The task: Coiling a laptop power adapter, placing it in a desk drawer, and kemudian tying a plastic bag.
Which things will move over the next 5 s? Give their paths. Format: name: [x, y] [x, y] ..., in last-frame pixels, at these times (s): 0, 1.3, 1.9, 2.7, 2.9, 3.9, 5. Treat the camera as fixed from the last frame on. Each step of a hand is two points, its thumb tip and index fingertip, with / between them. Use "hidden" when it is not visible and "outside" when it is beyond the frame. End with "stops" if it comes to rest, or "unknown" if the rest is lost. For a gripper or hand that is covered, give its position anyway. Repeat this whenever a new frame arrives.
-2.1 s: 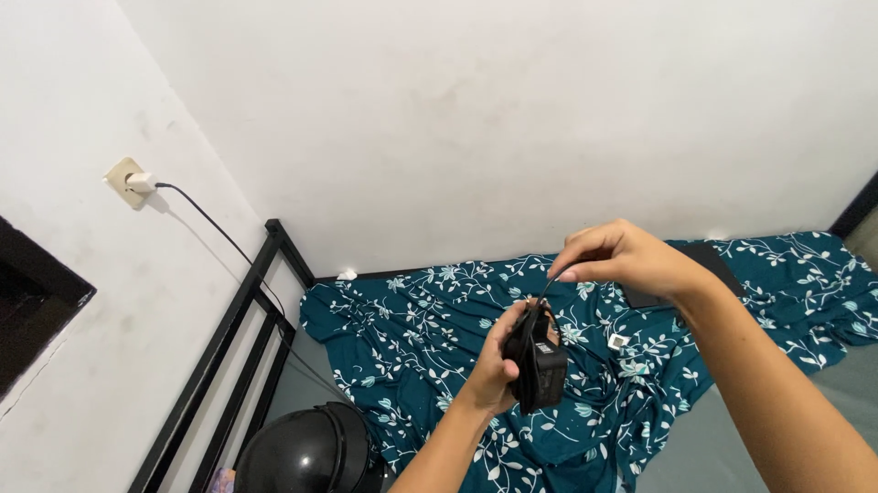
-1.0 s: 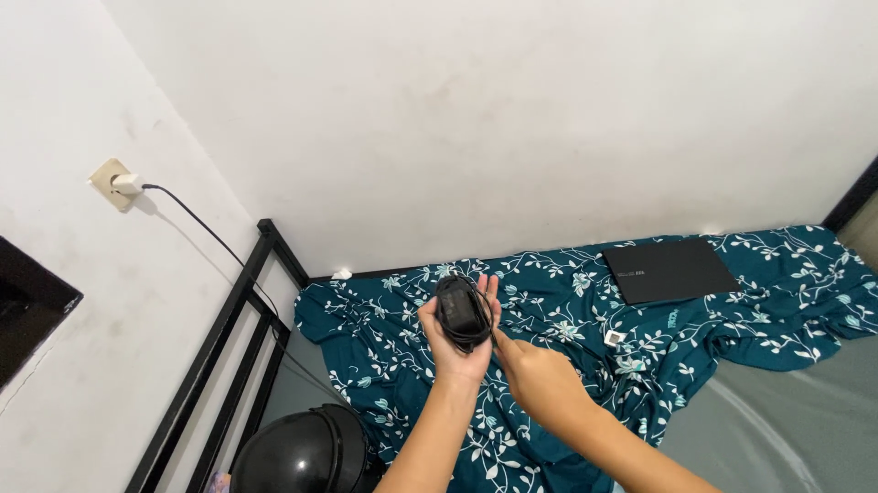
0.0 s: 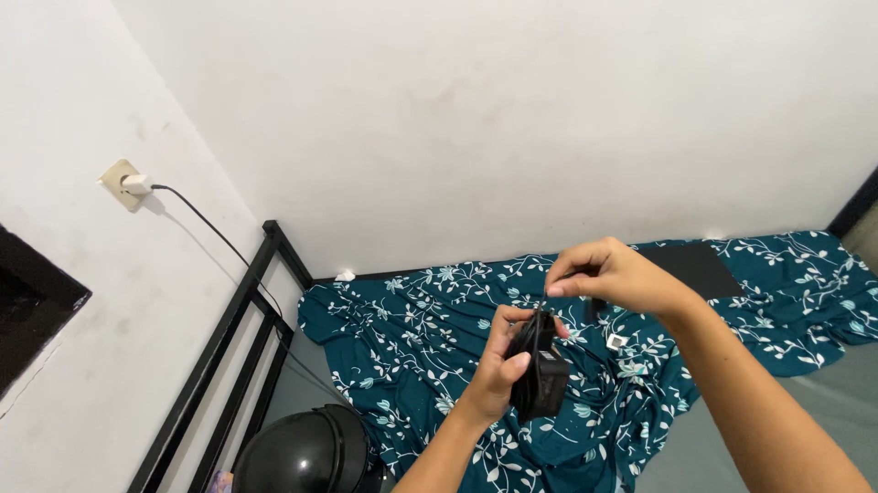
black laptop power adapter with cable: [539, 367] [466, 311] [485, 324] [489, 315] [473, 306] [483, 305] [552, 328]
left hand: [529, 354]/[539, 317] [438, 302]/[472, 271] [464, 310]/[501, 276] [474, 305]/[475, 277] [462, 302]/[458, 277] [451, 280]/[459, 265] [533, 302]/[532, 274]
right hand: [552, 292]/[550, 293] [529, 341]/[529, 340] [523, 293]/[515, 299] [513, 316]/[513, 315] [504, 341]/[507, 336] [524, 372]/[524, 367] [554, 332]/[552, 309]

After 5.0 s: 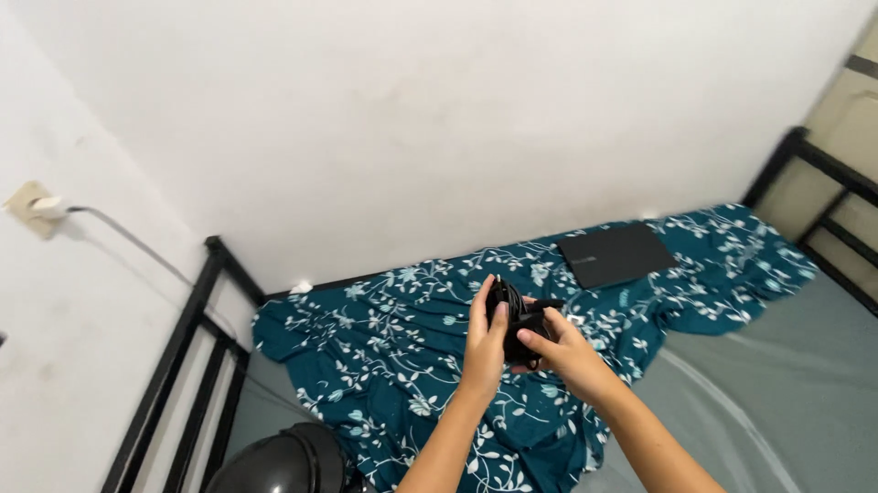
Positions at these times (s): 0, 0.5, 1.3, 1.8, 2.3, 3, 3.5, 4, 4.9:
black laptop power adapter with cable: [519, 326] [722, 435] outside outside hidden outside outside outside outside
left hand: [497, 303]/[493, 275] [732, 429]/[721, 373] outside unknown
right hand: [521, 330]/[516, 307] [732, 434]/[708, 419] outside outside unknown

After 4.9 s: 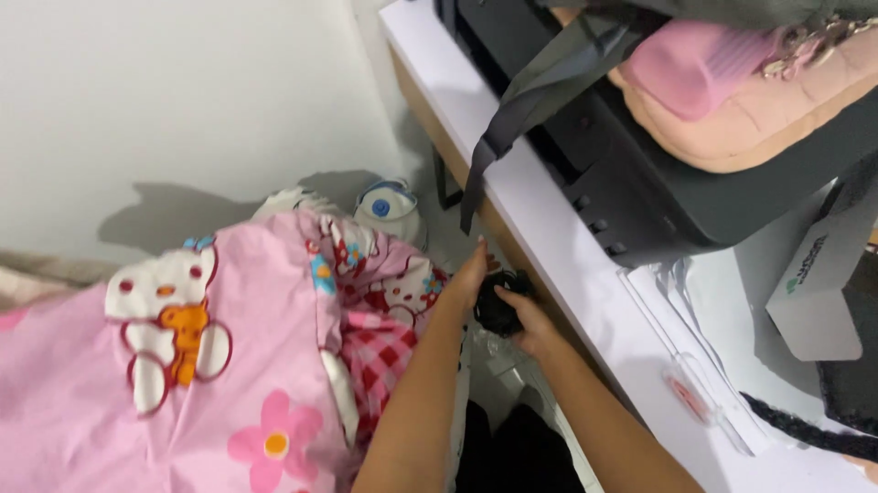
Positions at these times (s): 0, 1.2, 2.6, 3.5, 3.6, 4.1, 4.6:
black laptop power adapter with cable: [502, 303] [506, 313] [544, 341] [520, 355] [517, 354] [469, 378] [531, 356]
wood-fronted desk drawer: [473, 219] [451, 241] [444, 253] [448, 257] [443, 257] [425, 265] [421, 270]
left hand: [481, 237]/[495, 253] [428, 257]/[456, 273] [453, 307]/[455, 269] [488, 358]/[481, 343] [488, 358]/[478, 345] [439, 372]/[436, 361] [507, 354]/[501, 336]
right hand: [498, 284]/[491, 292] [498, 326]/[512, 294] [524, 353]/[547, 326] [501, 370]/[518, 339] [500, 368]/[518, 337] [452, 393]/[471, 355] [544, 358]/[530, 353]

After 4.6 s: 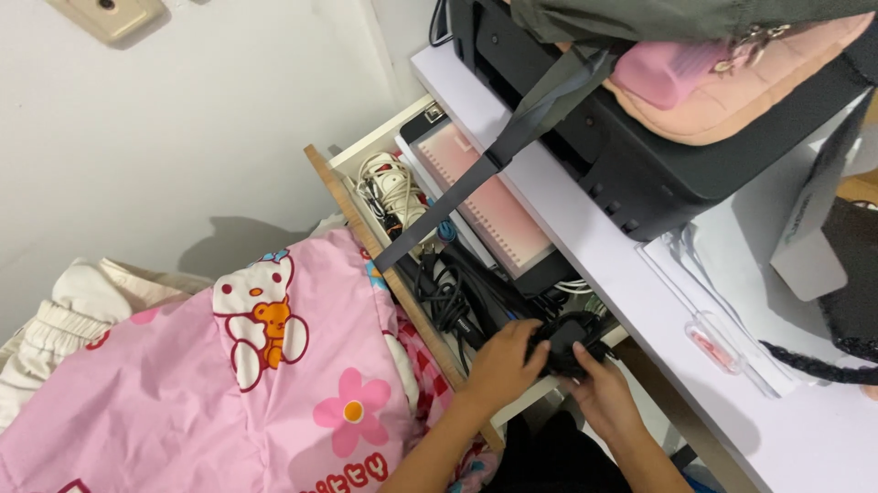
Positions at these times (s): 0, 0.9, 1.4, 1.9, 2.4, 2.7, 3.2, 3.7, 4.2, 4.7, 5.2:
black laptop power adapter with cable: [567, 344] [589, 321] [584, 318] [585, 323] [589, 322] [578, 317] [572, 320] stops
left hand: [543, 342]/[537, 326] [576, 333]/[575, 298] [568, 336]/[571, 309] [561, 324]/[572, 311] [572, 353]/[569, 303] [561, 337]/[567, 296] [558, 355]/[561, 313] [467, 331]/[433, 300] [451, 337]/[407, 309] [473, 349]/[421, 312] [475, 358]/[452, 311]
right hand: [579, 345]/[565, 341] [589, 354]/[598, 341] [578, 345]/[586, 339] [570, 352]/[574, 333] [593, 374]/[602, 323] [585, 352]/[594, 306] [588, 382]/[587, 336] [504, 360]/[516, 312] [464, 384]/[461, 336] [466, 397]/[451, 344] [452, 435]/[435, 374]

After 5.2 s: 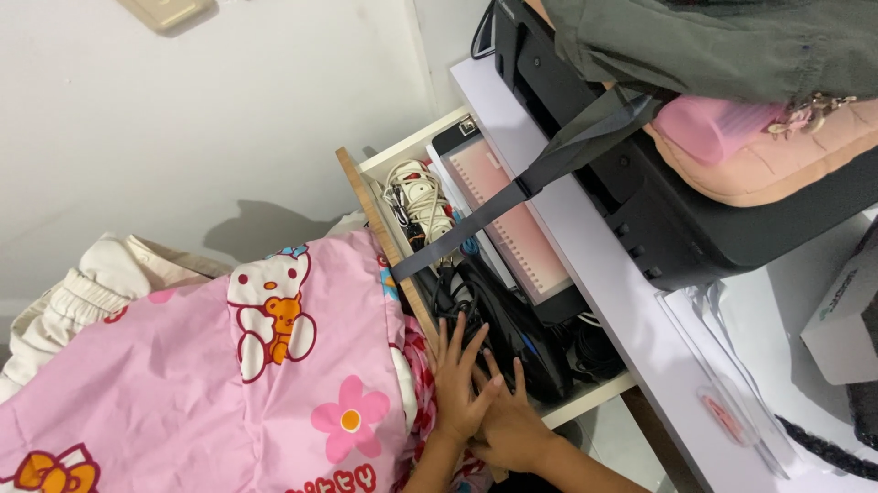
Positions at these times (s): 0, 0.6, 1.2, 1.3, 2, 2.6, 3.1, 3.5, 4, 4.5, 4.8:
wood-fronted desk drawer: [480, 281] [489, 274] [510, 250] [513, 244] [521, 234] [519, 230] [482, 264] [482, 264] [482, 264] hidden hidden
left hand: [500, 375]/[480, 324] [525, 350]/[514, 308] [564, 301]/[528, 253] [569, 292]/[532, 247] [554, 264]/[528, 254] [551, 263]/[541, 245] [540, 319]/[519, 278] [426, 321]/[386, 280] [208, 491]/[117, 479] outside outside
right hand: [466, 450]/[454, 385] [478, 419]/[482, 344] [553, 383]/[542, 317] [563, 368]/[548, 307] [592, 341]/[588, 287] [581, 327]/[579, 271] [534, 321]/[525, 276] [420, 323]/[386, 283] outside outside unknown

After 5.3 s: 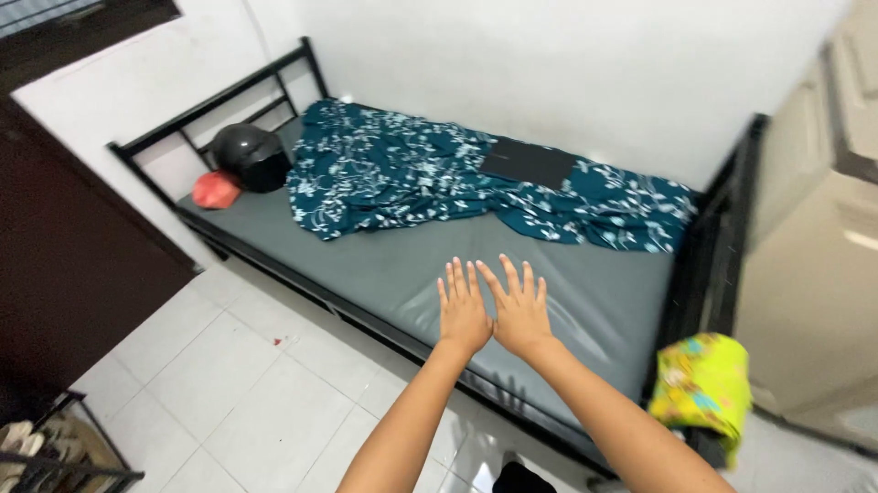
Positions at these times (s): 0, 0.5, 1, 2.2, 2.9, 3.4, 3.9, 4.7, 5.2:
red plastic bag: [215, 190] [215, 190] [215, 190] [215, 190] [215, 190] [215, 190] [215, 190] [236, 192] [251, 187]
left hand: [488, 314]/[467, 261] [413, 274]/[388, 228] [327, 271]/[292, 231] [215, 217]/[192, 194] [182, 212]/[168, 197] [197, 201]/[193, 198] [211, 205]/[215, 204] [240, 206]/[246, 205] [253, 197]/[259, 196]
right hand: [488, 318]/[479, 263] [416, 271]/[392, 223] [330, 271]/[307, 225] [224, 207]/[191, 178] [199, 206]/[184, 185] [228, 190]/[222, 185] [248, 202]/[247, 200] [245, 210]/[251, 209] [271, 206]/[274, 204]

